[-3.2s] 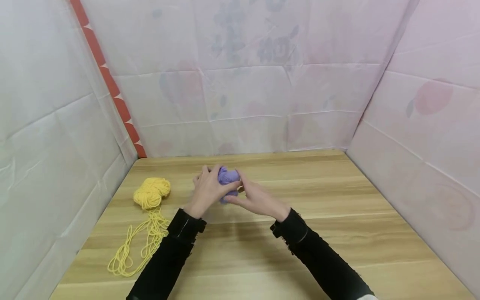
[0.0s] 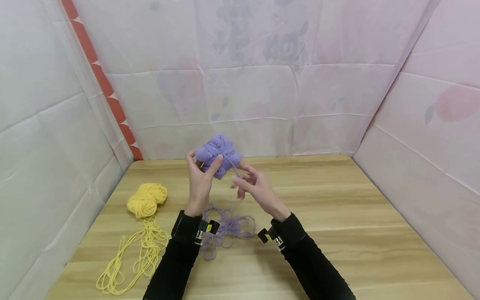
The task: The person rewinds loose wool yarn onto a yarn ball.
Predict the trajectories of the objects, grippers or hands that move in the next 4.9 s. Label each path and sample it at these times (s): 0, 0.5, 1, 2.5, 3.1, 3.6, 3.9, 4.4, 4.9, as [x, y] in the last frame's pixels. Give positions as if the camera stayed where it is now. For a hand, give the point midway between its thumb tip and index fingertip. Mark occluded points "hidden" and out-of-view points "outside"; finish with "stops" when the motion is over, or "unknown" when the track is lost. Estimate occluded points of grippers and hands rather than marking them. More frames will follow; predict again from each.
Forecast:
purple yarn ball: [218, 156] [215, 155] [210, 153] [242, 193] [226, 169] [218, 161] [222, 161] [239, 181] [245, 194]
left hand: [218, 154] [214, 153] [209, 153] [252, 188] [231, 163] [217, 157] [220, 159] [241, 171] [253, 186]
right hand: [242, 172] [243, 180] [247, 179] [266, 174] [257, 181] [245, 194] [244, 193] [260, 188] [267, 176]

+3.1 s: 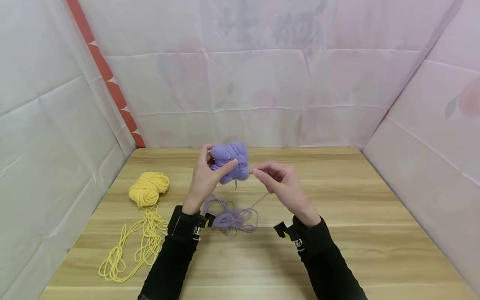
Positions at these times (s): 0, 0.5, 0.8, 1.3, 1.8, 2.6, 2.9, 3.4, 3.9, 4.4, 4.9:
purple yarn ball: [229, 162] [222, 153] [225, 153] [243, 175] [249, 189] [242, 177] [240, 173] [228, 158] [223, 153] [243, 176] [250, 193]
left hand: [235, 155] [221, 149] [223, 151] [246, 164] [258, 181] [251, 170] [247, 165] [229, 152] [219, 148] [243, 166] [257, 189]
right hand: [262, 175] [249, 188] [248, 187] [265, 183] [273, 170] [278, 166] [276, 169] [263, 182] [250, 190] [264, 187] [268, 178]

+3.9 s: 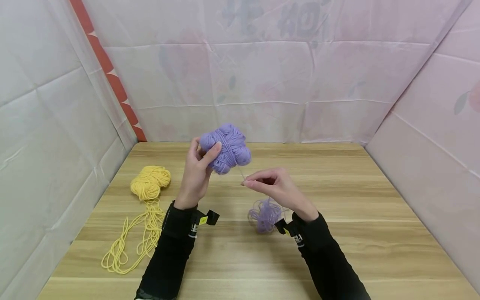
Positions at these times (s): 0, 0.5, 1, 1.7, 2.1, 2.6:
purple yarn ball: [226, 148] [246, 171] [253, 189] [239, 165] [233, 154] [212, 145]
left hand: [222, 143] [246, 162] [260, 185] [244, 158] [232, 150] [206, 141]
right hand: [253, 186] [267, 182] [271, 174] [264, 177] [257, 184] [260, 188]

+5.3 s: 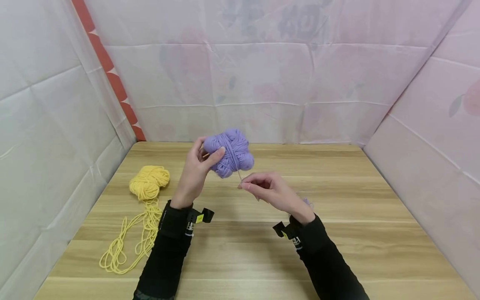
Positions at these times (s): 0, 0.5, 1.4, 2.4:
purple yarn ball: [229, 152] [241, 171] [240, 183] [242, 159]
left hand: [227, 146] [242, 160] [252, 176] [246, 154]
right hand: [250, 189] [263, 188] [266, 176] [249, 183]

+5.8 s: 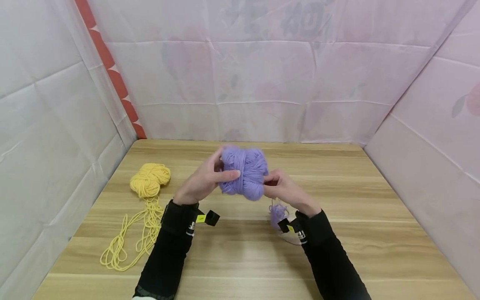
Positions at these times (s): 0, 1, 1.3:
purple yarn ball: [244, 172] [240, 171] [233, 155]
left hand: [248, 164] [250, 165] [237, 151]
right hand: [265, 193] [263, 174] [251, 186]

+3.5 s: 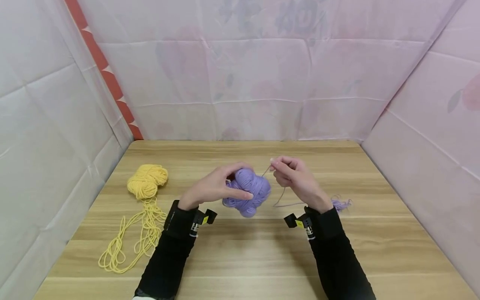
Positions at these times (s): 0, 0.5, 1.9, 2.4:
purple yarn ball: [247, 191] [236, 165] [241, 178] [225, 152]
left hand: [260, 186] [244, 157] [252, 171] [227, 146]
right hand: [279, 169] [258, 181] [267, 173] [255, 187]

